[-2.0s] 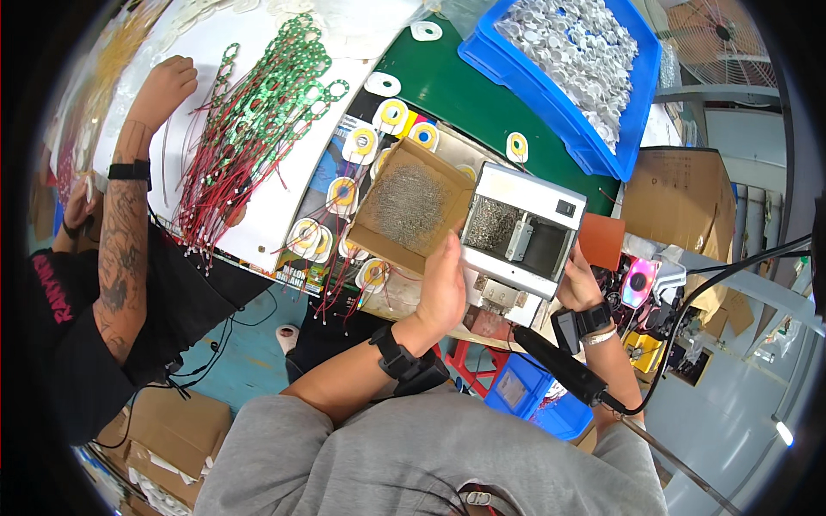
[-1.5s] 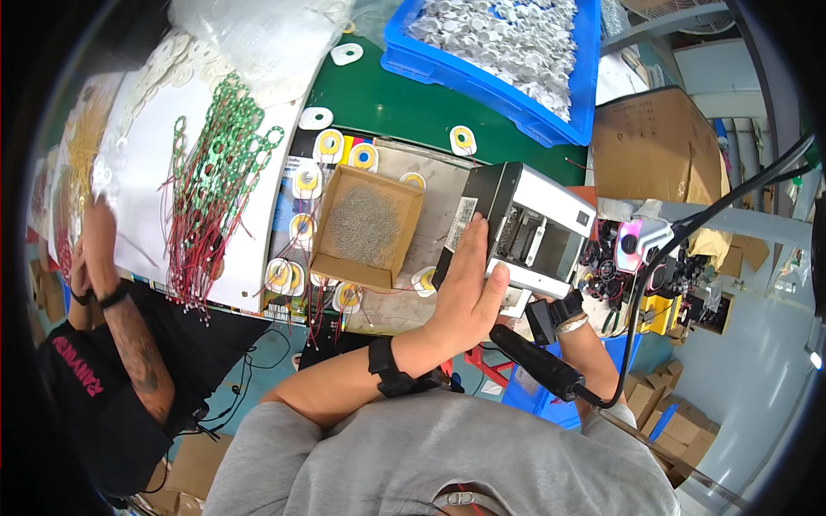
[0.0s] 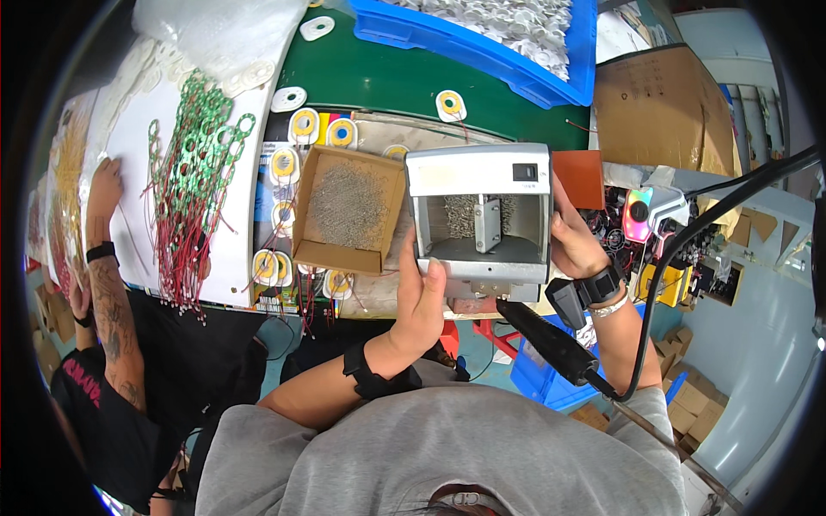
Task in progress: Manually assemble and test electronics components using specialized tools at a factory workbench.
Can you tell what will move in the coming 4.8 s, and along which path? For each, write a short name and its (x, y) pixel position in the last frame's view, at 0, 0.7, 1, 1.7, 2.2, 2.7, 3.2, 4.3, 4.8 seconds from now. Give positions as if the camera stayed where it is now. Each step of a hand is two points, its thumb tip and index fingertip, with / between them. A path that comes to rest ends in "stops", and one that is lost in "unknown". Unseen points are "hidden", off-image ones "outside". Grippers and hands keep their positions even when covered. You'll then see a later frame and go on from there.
silver and black screw feeder machine: (480, 222) (551, 211) (545, 199) (534, 150) (530, 158) (529, 164) stops
left hand: (439, 263)/(426, 220) (544, 213)/(522, 166) (512, 190)/(509, 153) (501, 131)/(507, 106) (499, 144)/(503, 120) (510, 153)/(496, 125) (476, 173)/(472, 165) (466, 207)/(463, 201) (465, 211)/(463, 204)
right hand: (563, 215)/(543, 165) (575, 202)/(548, 197) (571, 204)/(550, 202) (557, 163)/(540, 154) (555, 179)/(545, 174) (585, 150)/(582, 139) (573, 132)/(573, 124) (577, 131)/(580, 123) (584, 164)/(583, 152)

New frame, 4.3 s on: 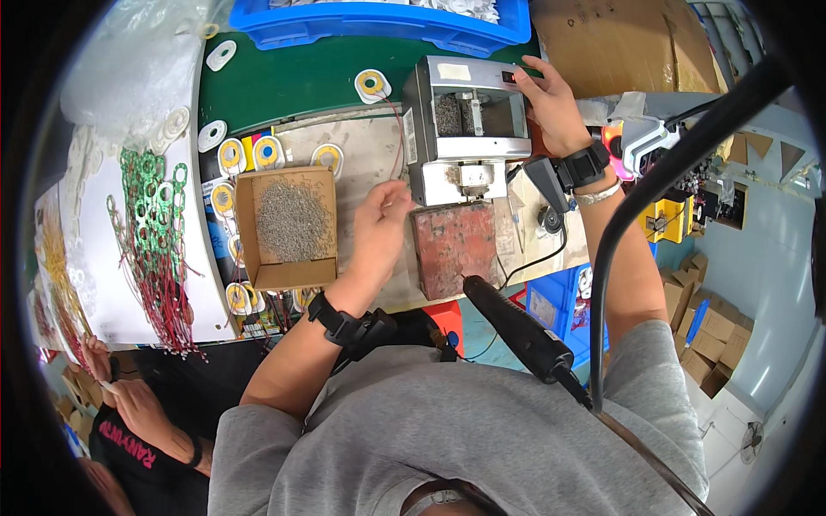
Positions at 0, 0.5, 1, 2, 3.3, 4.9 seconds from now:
black electric screwdriver: (519, 329) (519, 329) (519, 329) (519, 329) hidden (535, 310)
left hand: (406, 192)/(406, 185) (405, 197)/(405, 188) (401, 201)/(405, 194) (397, 214)/(402, 206) (380, 294)/(385, 284) (381, 299)/(386, 294)
right hand: (515, 74)/(520, 64) (529, 110)/(528, 97) (524, 131)/(524, 118) (573, 229)/(568, 217) unknown

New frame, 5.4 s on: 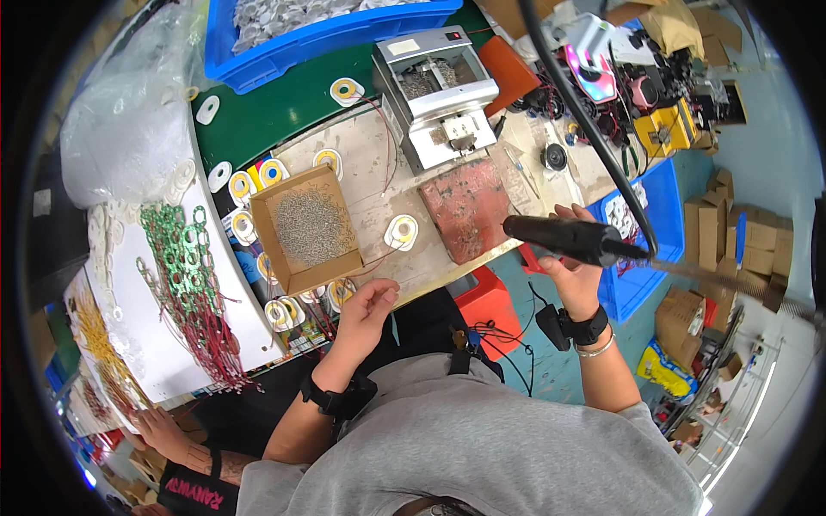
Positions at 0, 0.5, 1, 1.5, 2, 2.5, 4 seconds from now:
black electric screwdriver: (565, 239) (542, 244) stops
left hand: (390, 295)/(395, 290) (340, 329)/(340, 321) (330, 390)/(326, 382) (365, 382)/(361, 376) (394, 392)/(391, 390) (79, 327)/(81, 319) (103, 333)/(107, 329)
right hand: (540, 261)/(564, 216) (523, 326)/(523, 317) (455, 379)/(457, 371) (476, 347)/(471, 341) (451, 254)/(454, 254) (461, 233)/(463, 232) (381, 247)/(387, 238)

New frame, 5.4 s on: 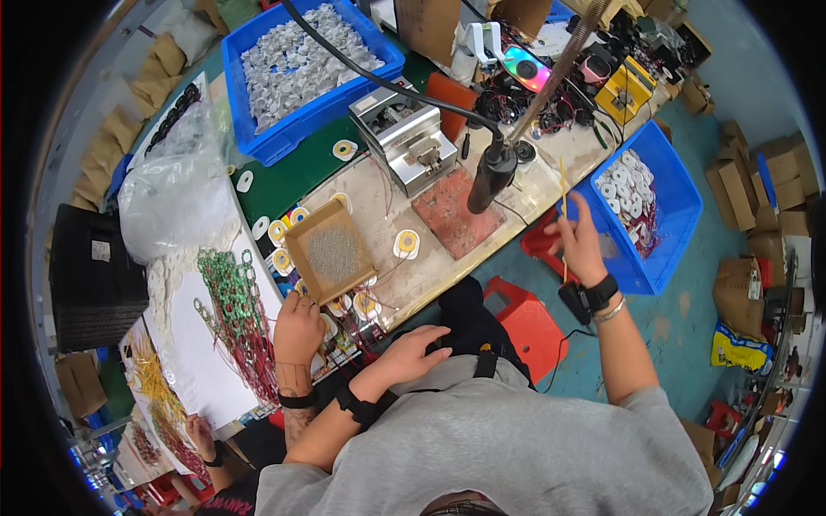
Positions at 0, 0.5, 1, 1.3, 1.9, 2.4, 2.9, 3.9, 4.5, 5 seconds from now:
thin yellow stick: (564, 219) (663, 205) (559, 177) (526, 265) (569, 250) (510, 179) (482, 174) (476, 172) (457, 185) (459, 186)
left hand: (446, 353)/(447, 330) (312, 299)/(315, 285) (379, 362)/(376, 351) (500, 321)/(486, 293) (515, 268)/(517, 259) (403, 200)/(391, 186) (424, 205)/(409, 194) (447, 247)/(431, 229) (452, 269)/(442, 254) (454, 270)/(446, 257)
right hand: (560, 220)/(562, 198) (681, 217)/(676, 208) (556, 170)/(549, 158) (543, 282)/(532, 264) (565, 252)/(560, 247) (505, 175)/(493, 172) (475, 176)/(473, 170) (497, 180)/(486, 181) (475, 188)/(459, 183) (472, 198)/(457, 189)

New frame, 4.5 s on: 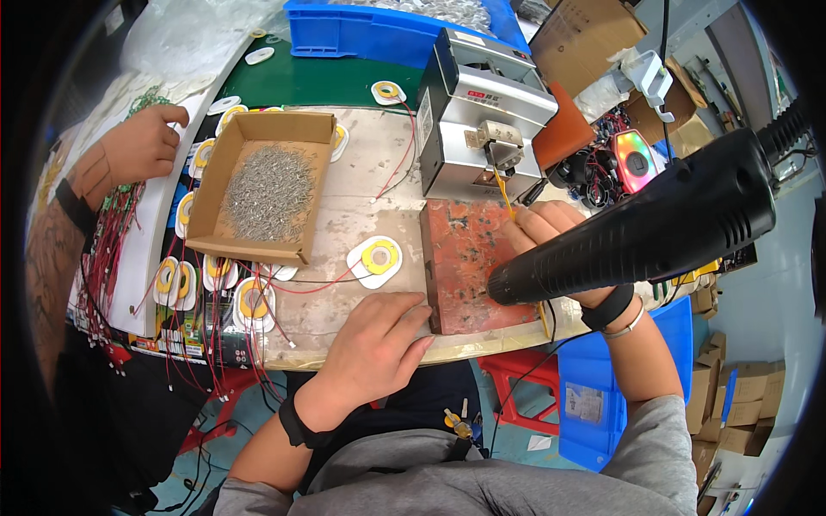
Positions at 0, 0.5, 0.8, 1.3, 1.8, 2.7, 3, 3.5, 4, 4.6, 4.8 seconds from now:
thin yellow stick: (515, 227) (522, 228) (521, 228) (509, 240) (505, 251) (518, 255) (512, 258) (509, 253) (506, 259) stops
left hand: (424, 343)/(427, 311) (427, 346)/(430, 320) (429, 346)/(431, 322) (430, 350)/(431, 324) (320, 367)/(337, 265) (377, 342)/(381, 293) (368, 322)/(370, 273) (414, 104)/(411, 81) (468, 56)/(427, 42) (466, 69)/(440, 66) (463, 71)/(440, 66)
right hand: (534, 248)/(521, 225) (526, 258)/(517, 230) (519, 265)/(511, 234) (525, 258)/(511, 231) (524, 287)/(507, 249) (523, 284)/(507, 267) (516, 283)/(505, 269) (510, 279)/(505, 259) (504, 276)/(495, 264) (502, 285)/(495, 271) (505, 278)/(503, 263)

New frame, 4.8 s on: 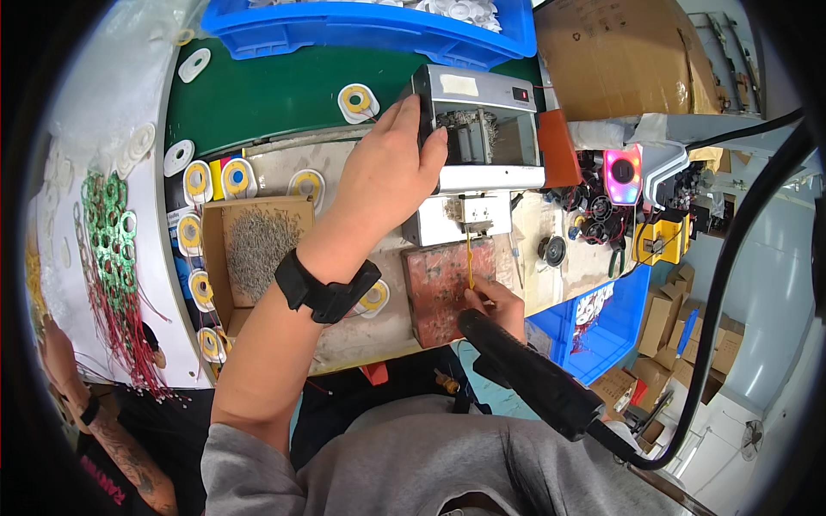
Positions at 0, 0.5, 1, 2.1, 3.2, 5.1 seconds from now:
left hand: (441, 131)/(412, 99) (441, 134)/(415, 102) (441, 135)/(415, 102) (444, 147)/(413, 108) (444, 150)/(412, 109) (442, 131)/(416, 108)
right hand: (468, 293)/(468, 278) (469, 287)/(468, 279) (459, 275)/(459, 270) (463, 275)/(456, 266) (468, 271)/(459, 273) (487, 342)/(488, 338)

